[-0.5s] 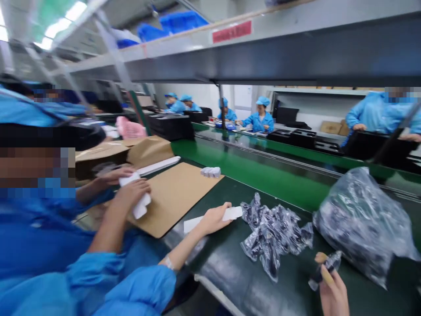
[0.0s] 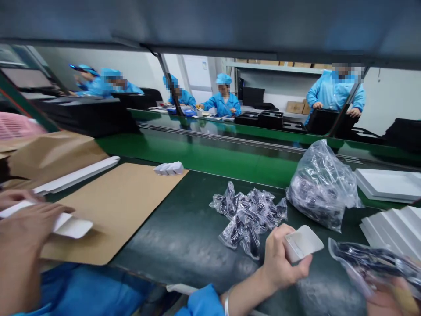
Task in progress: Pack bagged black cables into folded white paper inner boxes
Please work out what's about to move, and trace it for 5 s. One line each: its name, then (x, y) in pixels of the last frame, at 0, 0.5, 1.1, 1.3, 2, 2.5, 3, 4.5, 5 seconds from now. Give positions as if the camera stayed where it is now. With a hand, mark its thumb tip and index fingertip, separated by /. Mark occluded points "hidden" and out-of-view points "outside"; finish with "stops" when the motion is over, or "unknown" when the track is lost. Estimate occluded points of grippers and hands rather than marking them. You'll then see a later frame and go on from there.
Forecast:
white paper inner box: (297, 245) (302, 270) (308, 267) (312, 267) (312, 261) (308, 261) (308, 262) (383, 255) (383, 255)
bagged black cable: (316, 249) (348, 278) (326, 273) (317, 271) hidden hidden hidden hidden hidden
left hand: (309, 257)/(292, 234) (322, 283)/(313, 258) (323, 270)/(316, 249) (322, 264)/(316, 245) (328, 272)/(312, 244) (320, 262)/(310, 240) (318, 260)/(312, 239) (243, 258)/(239, 242) (234, 255)/(235, 246)

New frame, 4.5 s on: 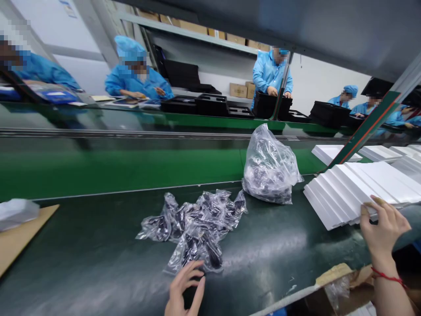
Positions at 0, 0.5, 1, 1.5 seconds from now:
handful of bagged black cables: hidden hidden (265, 173) (296, 127)
left hand: (200, 281)/(192, 265) (188, 284)/(188, 271) (182, 285)/(186, 275) (184, 280)/(189, 273)
right hand: (360, 204)/(366, 205) (262, 166)/(264, 161) (258, 175)/(261, 169) (270, 152)/(280, 116)

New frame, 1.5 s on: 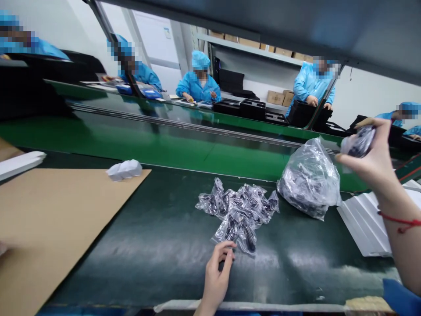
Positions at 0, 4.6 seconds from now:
right hand: (325, 160)/(342, 130) (294, 238)/(296, 224)

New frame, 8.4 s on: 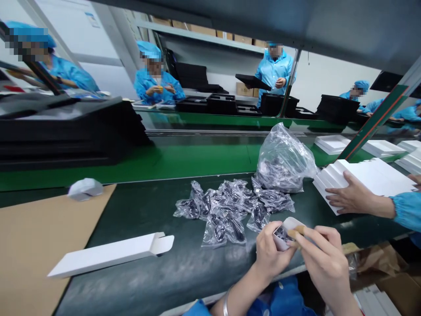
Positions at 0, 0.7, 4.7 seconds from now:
white paper inner box: (284, 235) (286, 240) (352, 194)
white paper inner box: (111, 255) (111, 255) (274, 229)
left hand: (287, 236)/(281, 223) (287, 239)/(282, 226) (274, 236)/(268, 221)
right hand: (302, 238)/(291, 236) (294, 249)/(279, 239) (276, 218)/(274, 211)

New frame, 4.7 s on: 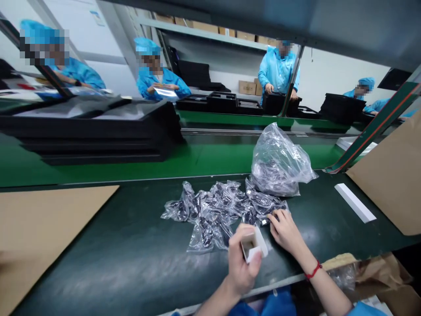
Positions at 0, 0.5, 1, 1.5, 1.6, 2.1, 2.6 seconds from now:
white paper inner box: (252, 245) (272, 243) (277, 242) (277, 245) (276, 241) (285, 240) (281, 236)
bagged black cable: (271, 213) (315, 214) (302, 248) (298, 247) (285, 240) (286, 243) hidden
left hand: (256, 250)/(252, 231) (270, 244)/(268, 235) (286, 244)/(272, 230) (285, 244)/(273, 228) (286, 247)/(273, 228) (290, 245)/(276, 222) (286, 242)/(272, 227)
right hand: (269, 224)/(267, 215) (319, 224)/(326, 207) (303, 260)/(308, 240) (296, 253)/(296, 235) (292, 248)/(288, 234) (292, 244)/(295, 255) (290, 243)/(291, 226)

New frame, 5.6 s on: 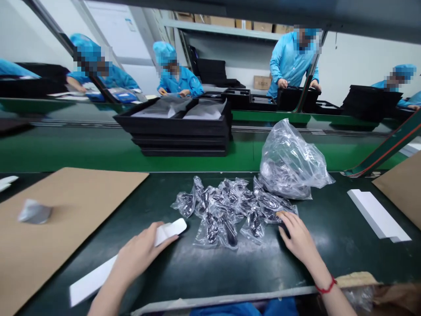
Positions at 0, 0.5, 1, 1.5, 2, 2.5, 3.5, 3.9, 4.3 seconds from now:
white paper inner box: hidden (242, 267) (274, 256) (274, 252) (284, 244) (281, 242) (275, 246) (280, 249) (279, 248)
bagged black cable: (283, 219) (311, 222) (327, 287) (281, 261) (283, 246) (278, 245) hidden hidden hidden
right hand: (282, 227)/(277, 216) (309, 221)/(305, 212) (324, 296)/(314, 279) (292, 267)/(277, 249) (300, 264)/(292, 256) (275, 261)/(275, 248) (282, 253)/(278, 243) (285, 254)/(281, 239) (288, 257)/(281, 246)

